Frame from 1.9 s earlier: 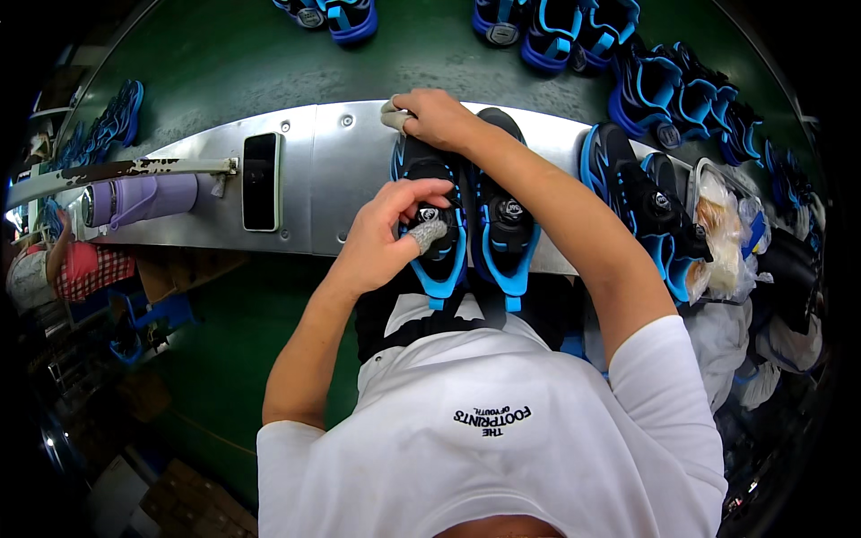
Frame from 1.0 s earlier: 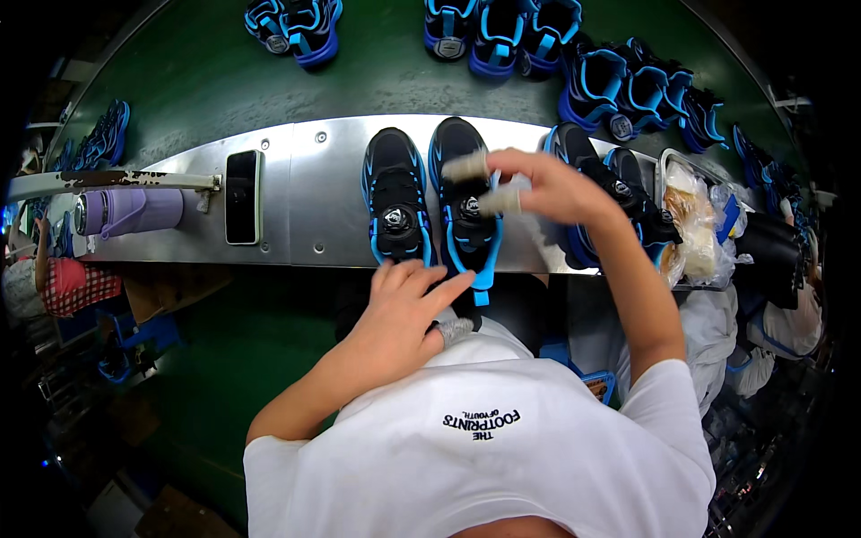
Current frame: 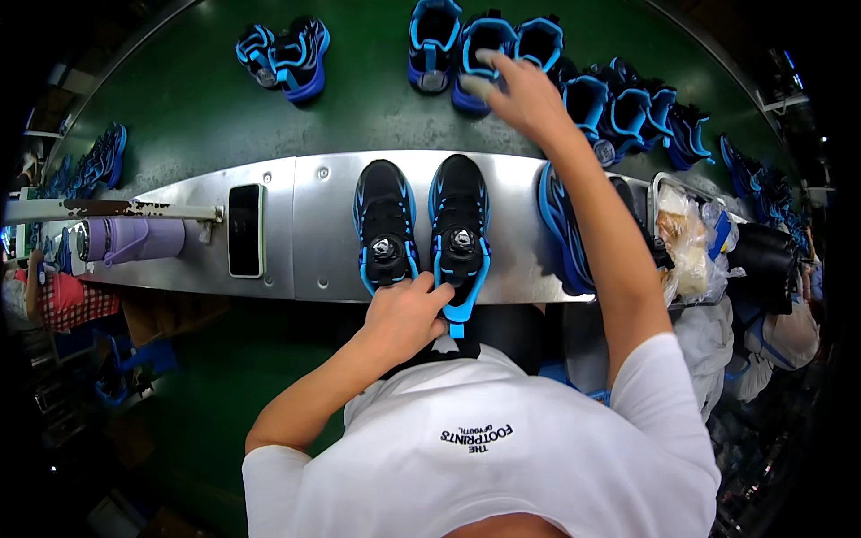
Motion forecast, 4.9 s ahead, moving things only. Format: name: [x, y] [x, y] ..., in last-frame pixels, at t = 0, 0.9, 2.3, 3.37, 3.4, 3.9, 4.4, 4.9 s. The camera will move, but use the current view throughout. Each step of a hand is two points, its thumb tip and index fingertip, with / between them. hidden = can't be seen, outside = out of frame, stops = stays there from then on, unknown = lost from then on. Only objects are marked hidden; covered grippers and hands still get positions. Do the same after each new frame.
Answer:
black and blue sneaker: [385, 226] [382, 235] [382, 235] [382, 235] [382, 235] [381, 223] [387, 232] [302, 33]
black and blue sneaker: [460, 235] [458, 242] [464, 248] [450, 248] [450, 247] [444, 238] [459, 252] [368, 42]
black and blue sneaker: [433, 43] [433, 43] [433, 43] [433, 43] [433, 43] [433, 43] [363, 26] [452, 21]
black and blue sneaker: [483, 61] [483, 61] [483, 61] [483, 61] [483, 61] [483, 61] [411, 43] [517, 49]
left hand: [435, 320]/[445, 296] [453, 283]/[466, 275] [455, 253]/[424, 251] [446, 293]/[464, 281] [449, 293]/[466, 280] [454, 340]/[468, 293] [459, 330]/[466, 302] [374, 108]/[371, 92]
right hand: [463, 88]/[475, 66] [459, 260]/[436, 225] [438, 271]/[437, 201] [463, 266]/[443, 225] [464, 266]/[444, 227] [469, 195]/[462, 156] [342, 78]/[369, 52] [478, 59]/[491, 46]

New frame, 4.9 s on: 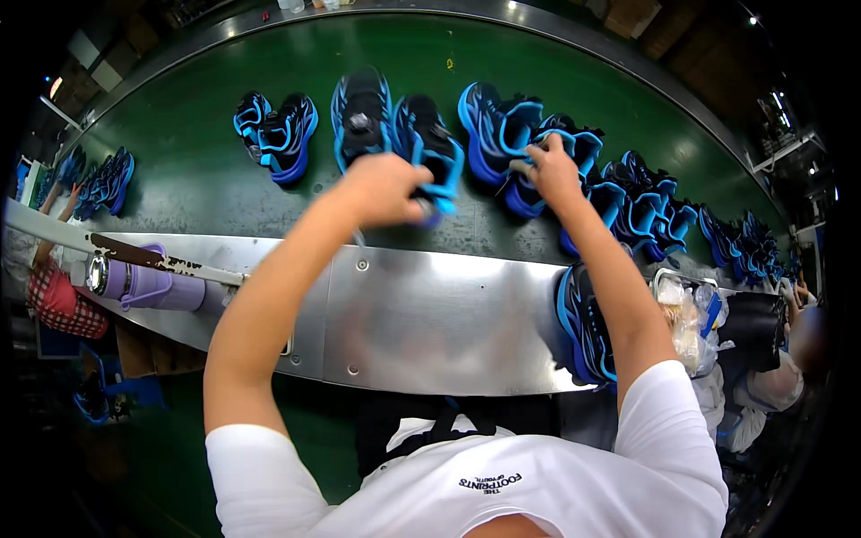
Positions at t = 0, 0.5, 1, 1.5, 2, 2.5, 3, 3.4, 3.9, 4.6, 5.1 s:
black and blue sneaker: [363, 124] [360, 174] stops
black and blue sneaker: [428, 151] [405, 184] stops
black and blue sneaker: [495, 132] [454, 270] [444, 305] [452, 306] [443, 317] [452, 323] [450, 318] [462, 325] stops
black and blue sneaker: [549, 164] [507, 271] [501, 325] [505, 325] [501, 324] [507, 334] [518, 335] [521, 346] stops
left hand: [419, 212]/[415, 194] [444, 297]/[442, 242] [429, 295]/[439, 265] [431, 318]/[462, 294] [446, 338]/[464, 306] [468, 361]/[465, 311] [476, 361]/[464, 303] [460, 325]/[464, 303] [465, 329]/[475, 309] [467, 326]/[470, 304] [459, 325]/[469, 299]
right hand: [510, 167]/[522, 154] [485, 327]/[482, 305] [510, 319]/[498, 284] [513, 330]/[500, 294] [504, 348]/[494, 323] [505, 362]/[499, 333] [508, 372]/[500, 346] [531, 347]/[517, 322] [524, 361]/[507, 336] [522, 370]/[510, 339] [520, 359]/[507, 333]

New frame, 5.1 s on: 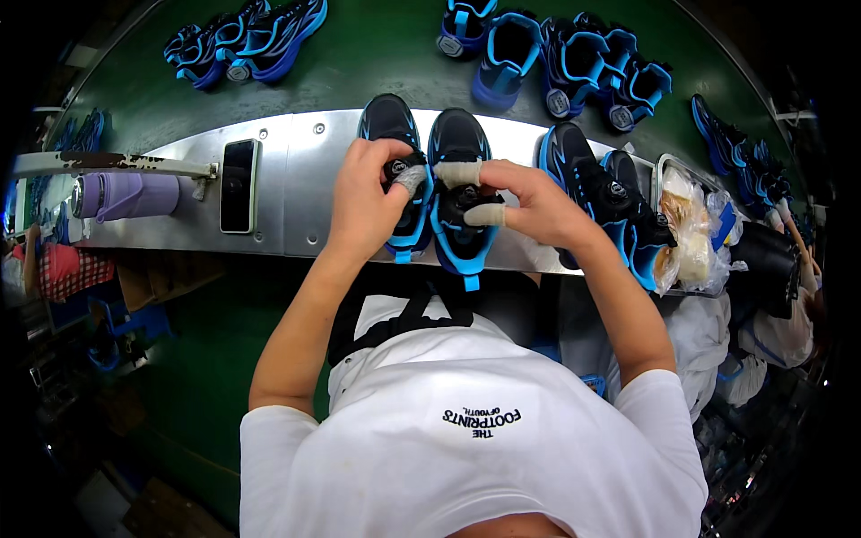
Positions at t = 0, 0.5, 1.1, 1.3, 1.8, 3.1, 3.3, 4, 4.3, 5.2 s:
black and blue sneaker: [396, 175] [397, 174] [397, 175] [399, 175] [397, 175] [399, 173] [399, 173] [399, 173] [399, 173] [408, 187]
left hand: [400, 178]/[410, 148] [380, 210]/[406, 168] [389, 196]/[410, 160] [392, 195]/[412, 163] [410, 179]/[407, 147] [470, 238]/[482, 231] [470, 241]/[483, 232] [468, 241]/[482, 235] [467, 240]/[480, 236] [407, 192]/[416, 154]
right hand: [469, 216]/[452, 183] [473, 216]/[449, 180] [474, 220]/[452, 185] [476, 219]/[454, 185] [466, 217]/[451, 179] [473, 219]/[448, 172] [476, 219]/[452, 173] [475, 229]/[454, 187] [475, 224]/[454, 183] [383, 122]/[387, 90]

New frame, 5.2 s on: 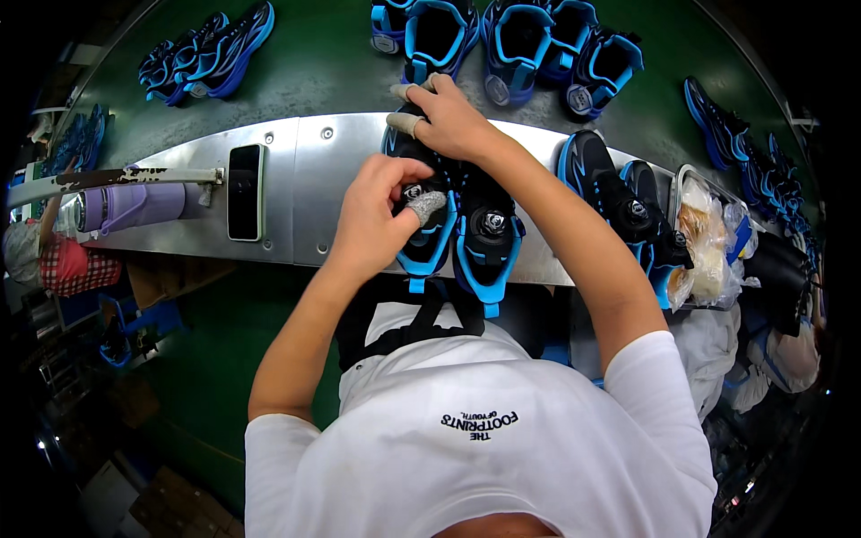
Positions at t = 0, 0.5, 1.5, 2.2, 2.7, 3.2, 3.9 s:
left hand: [418, 206]/[428, 165] [421, 221]/[425, 179] [443, 216]/[428, 191] [387, 226]/[400, 213] [407, 243]/[424, 233] [435, 265]/[465, 268] [486, 263]/[499, 250]
right hand: [392, 127]/[396, 92] [396, 137]/[394, 104] [394, 133]/[385, 106] [420, 147]/[404, 124] [417, 218]/[401, 185] [493, 178]/[475, 140] [487, 240]/[468, 196]

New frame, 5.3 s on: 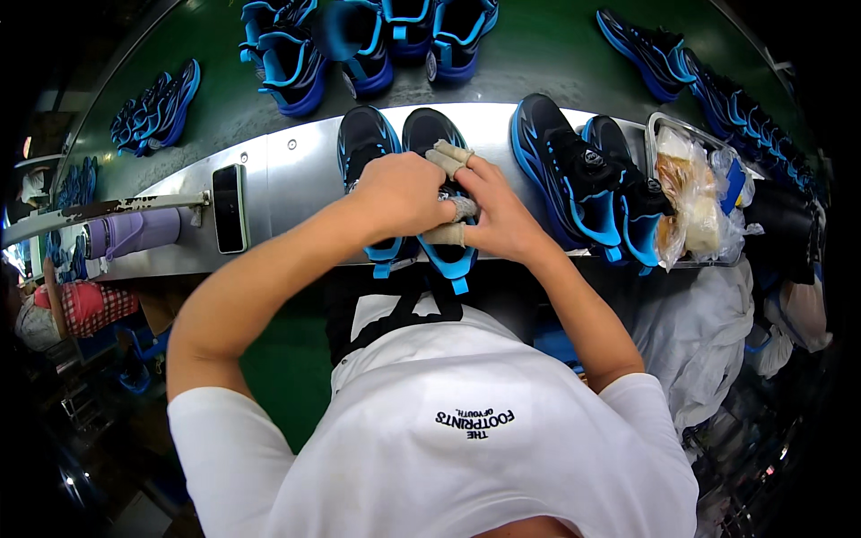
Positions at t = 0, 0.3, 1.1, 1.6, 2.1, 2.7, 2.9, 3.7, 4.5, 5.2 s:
black and blue sneaker: [373, 182] [373, 182] [373, 182] [367, 171] outside [292, 25] stops
black and blue sneaker: [440, 196] [443, 196] [433, 192] [445, 187] [380, 16] stops
black and blue sneaker: [265, 30] [265, 30] [265, 30] [265, 30] [265, 30] [232, 64] [291, 133] [362, 189] [376, 185] [380, 188]
black and blue sneaker: [293, 71] [293, 71] [293, 71] [293, 71] [293, 71] [264, 75] [337, 124] [414, 194] [432, 192] [433, 200]
black and blue sneaker: [361, 47] [361, 47] [361, 47] [344, 39] outside [467, 0] stops
black and blue sneaker: [408, 26] [408, 26] [408, 26] outside outside outside stops
black and blue sneaker: [460, 38] [460, 38] [460, 38] [440, 16] [579, 25] [550, 39] stops
left hand: [445, 213]/[422, 204] [437, 218]/[435, 195] [443, 286]/[460, 253] [437, 273]/[440, 247] [355, 11]/outside [261, 85]/[258, 75] [318, 187]/[316, 171] [379, 189]/[377, 154] [384, 238]/[404, 192] [395, 212]/[385, 163]
right hand: [437, 237]/[437, 157] [450, 232]/[440, 164] [437, 201]/[426, 172] [359, 80]/[383, 47] outside [297, 120]/[288, 100] [394, 184]/[387, 157] [456, 191]/[432, 160] [470, 230]/[441, 211] [444, 229]/[439, 195]

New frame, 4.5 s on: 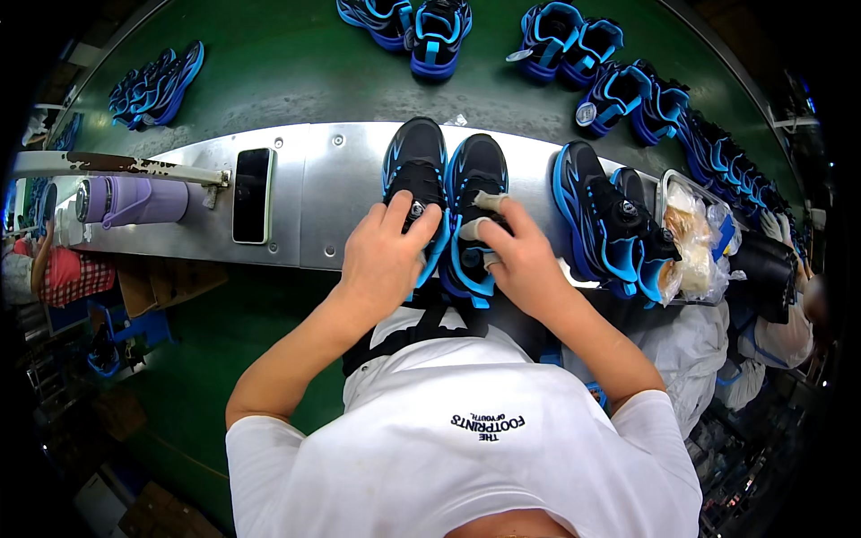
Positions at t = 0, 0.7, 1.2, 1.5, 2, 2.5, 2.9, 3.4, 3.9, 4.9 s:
left hand: [406, 252]/[435, 210] [422, 228]/[419, 178] [422, 213]/[436, 200] [419, 210]/[432, 192] [416, 211]/[433, 179] [417, 216]/[435, 185] [436, 254]/[452, 233] [474, 253]/[484, 252] [464, 268]/[482, 258] [419, 206]/[422, 182]
right hand: [491, 254]/[470, 233] [471, 251]/[469, 217] [482, 236]/[463, 219] [464, 243]/[458, 231] [478, 248]/[471, 223] [473, 235]/[474, 209] [483, 244]/[470, 214] [481, 235]/[473, 206] [484, 240]/[472, 208] [446, 148]/[445, 124]

